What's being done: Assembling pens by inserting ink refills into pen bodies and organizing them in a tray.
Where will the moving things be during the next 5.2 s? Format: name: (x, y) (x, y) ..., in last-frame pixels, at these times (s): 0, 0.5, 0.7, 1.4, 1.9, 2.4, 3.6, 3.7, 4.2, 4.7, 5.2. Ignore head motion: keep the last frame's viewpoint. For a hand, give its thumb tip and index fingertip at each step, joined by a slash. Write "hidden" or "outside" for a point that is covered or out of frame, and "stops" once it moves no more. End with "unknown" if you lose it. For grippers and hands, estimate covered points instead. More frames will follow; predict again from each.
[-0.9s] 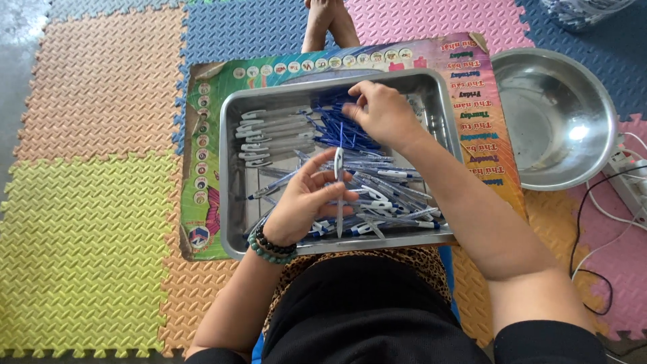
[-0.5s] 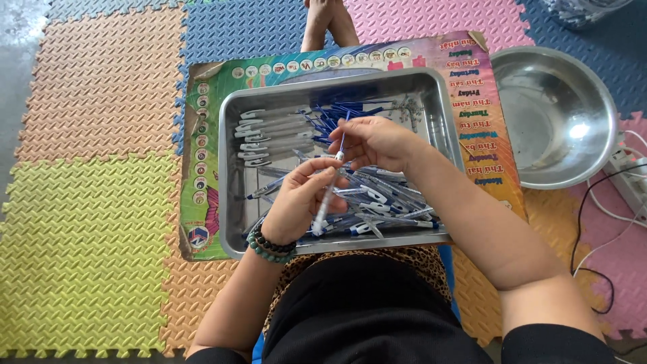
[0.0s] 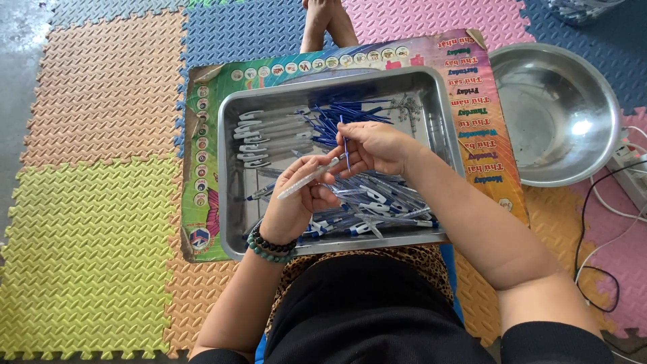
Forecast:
clear pen barrel with white clip: (308, 179) (278, 145) (277, 126) hidden hidden hidden hidden hidden hidden hidden hidden
blue ink refill: (345, 145) (405, 87) (402, 90) (397, 90) (383, 95) (369, 117) (365, 143) (365, 143) (362, 146) (383, 127) (392, 105)
clear pen barrel with white clip: (275, 185) (275, 185) (275, 185) (275, 185) (290, 168) (298, 126) (325, 164) (325, 164) (326, 164) (330, 165) (341, 180)
blue pen push button: hidden hidden hidden hidden hidden (262, 110) (316, 112) (316, 112) (319, 115) (325, 116) (353, 121)
left hand: (310, 160)/(326, 159) (256, 136)/(253, 124) (263, 136)/(258, 127) (278, 176)/(276, 172) (273, 180)/(278, 170) (283, 122)/(276, 111) (323, 154)/(321, 131) (324, 154)/(322, 131) (326, 155)/(322, 131) (328, 157)/(326, 132) (342, 171)/(346, 144)
right hand: (342, 120)/(343, 142) (395, 79)/(398, 100) (396, 81)/(399, 102) (393, 79)/(391, 103) (368, 97)/(369, 97) (345, 132)/(355, 124) (332, 152)/(344, 146) (333, 152)/(345, 147) (331, 152)/(345, 150) (347, 121)/(357, 119) (358, 105)/(353, 109)

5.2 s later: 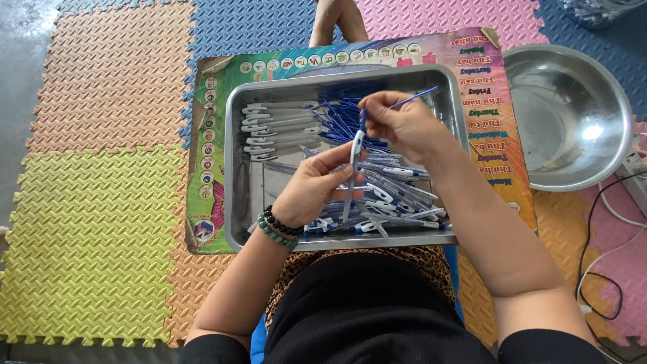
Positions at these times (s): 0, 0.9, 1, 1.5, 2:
blue ink refill: (403, 102) (379, 120) (381, 120) (383, 119) (385, 115)
clear pen barrel with white clip: (352, 176) (330, 161) (326, 162) (316, 165) (313, 162)
left hand: (351, 167)/(355, 140) (327, 148)/(339, 135) (326, 147)/(337, 134) (319, 145)/(330, 134) (316, 144)/(327, 135)
right hand: (369, 101)/(364, 105) (347, 126)/(345, 140) (348, 119)/(347, 136) (357, 115)/(346, 124) (360, 117)/(353, 118)

